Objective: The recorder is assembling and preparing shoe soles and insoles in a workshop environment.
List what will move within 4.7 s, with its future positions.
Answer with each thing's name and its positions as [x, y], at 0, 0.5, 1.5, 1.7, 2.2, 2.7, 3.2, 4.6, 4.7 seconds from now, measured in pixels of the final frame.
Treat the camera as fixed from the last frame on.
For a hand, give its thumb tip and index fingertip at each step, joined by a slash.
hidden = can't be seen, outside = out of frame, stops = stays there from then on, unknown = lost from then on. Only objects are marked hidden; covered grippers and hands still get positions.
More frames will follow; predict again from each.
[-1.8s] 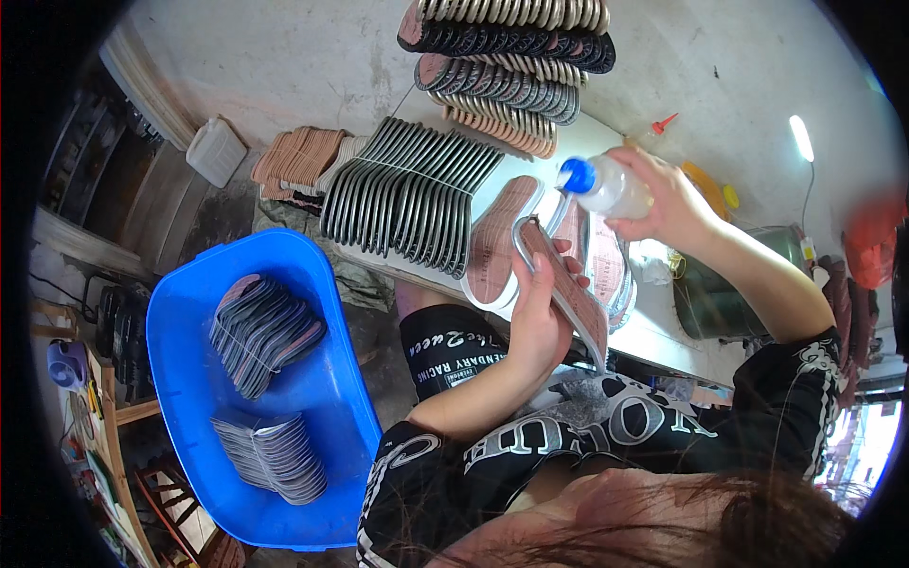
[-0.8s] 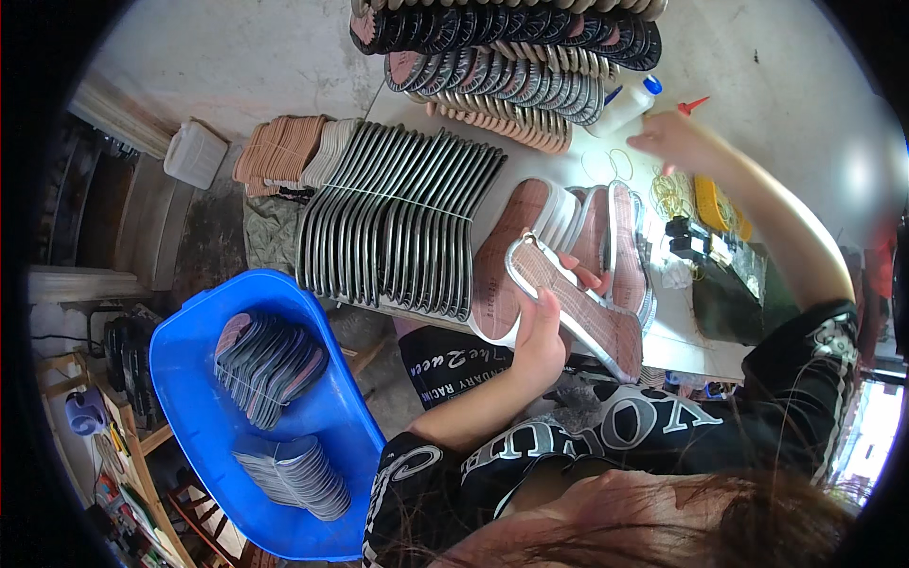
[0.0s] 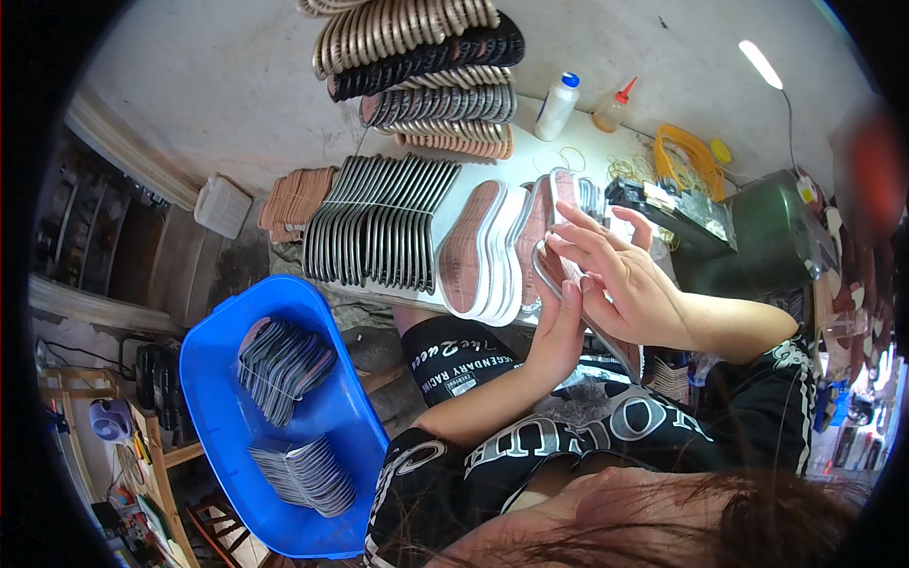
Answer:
pink insole with silver trim: [585, 310] [610, 303] [583, 301] [603, 315] [621, 318] [618, 311] [625, 321] [619, 308] [619, 307]
left hand: [565, 280]/[555, 236] [604, 295]/[583, 252] [585, 237]/[588, 226] [606, 277]/[612, 268] [607, 296]/[599, 292] [607, 297]/[597, 286] [631, 294]/[608, 301] [625, 282]/[606, 286] [623, 283]/[605, 287]
right hand: [594, 285]/[566, 235] [642, 308]/[632, 266] [641, 283]/[644, 269] [659, 259]/[641, 279] [656, 291]/[637, 299] [660, 299]/[655, 304] [650, 302]/[639, 317] [642, 300]/[641, 300] [642, 298]/[641, 299]

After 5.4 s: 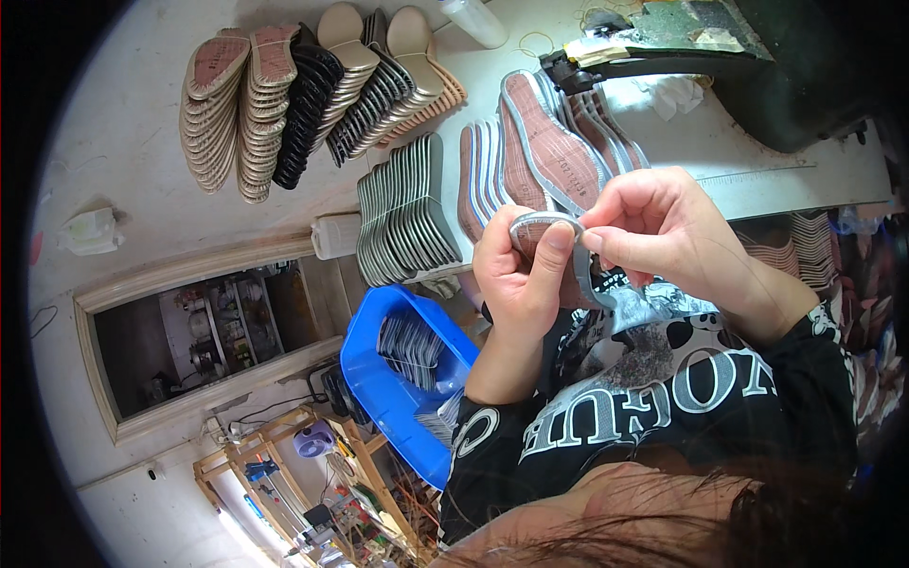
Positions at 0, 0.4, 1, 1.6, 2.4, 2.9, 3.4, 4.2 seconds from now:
pink insole with silver trim: [568, 261] [570, 256] [570, 251] [558, 208] [522, 112] [543, 117] [518, 150] hidden
pink insole with white trim: [467, 185] [467, 185] [467, 185] [467, 185] [467, 185] [467, 185] [479, 184] [528, 178]
left hand: [560, 229]/[549, 234] [551, 221]/[551, 221] [534, 217]/[554, 214] [552, 210]/[559, 210] [527, 79]/[521, 89] [496, 84]/[510, 90] [493, 185]/[469, 189] [532, 193]/[517, 169]
right hand: [594, 240]/[590, 247] [589, 240]/[581, 236] [587, 236]/[590, 224] [593, 193]/[588, 174] [555, 90]/[539, 111] [592, 158]/[579, 147] [581, 187]/[572, 157] [568, 212]/[548, 190]

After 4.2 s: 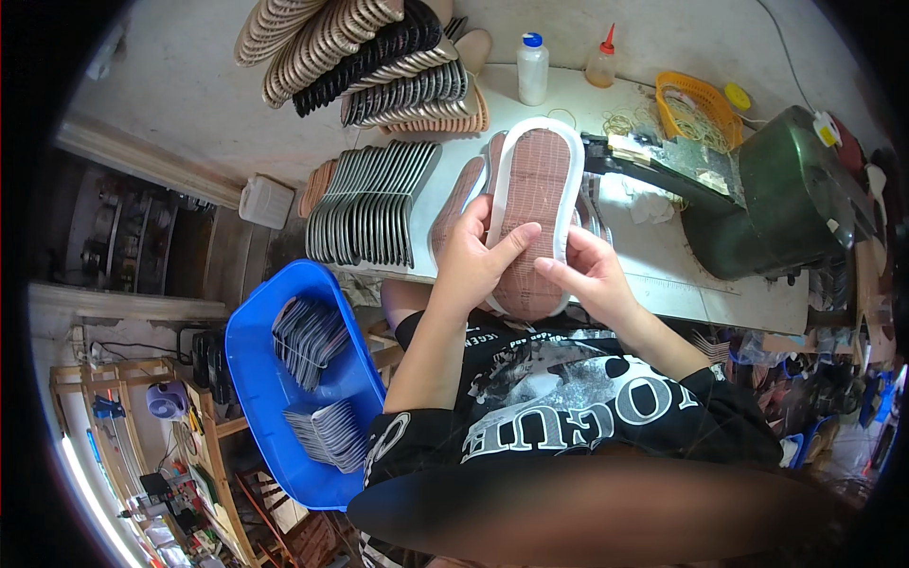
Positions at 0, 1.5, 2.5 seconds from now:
pink insole with white trim: [534, 216] [623, 204] [611, 158]
left hand: [536, 229]/[522, 206] [610, 154]/[604, 132] [624, 132]/[608, 74]
right hand: [556, 256]/[539, 234] [641, 307]/[621, 295] [632, 272]/[618, 252]

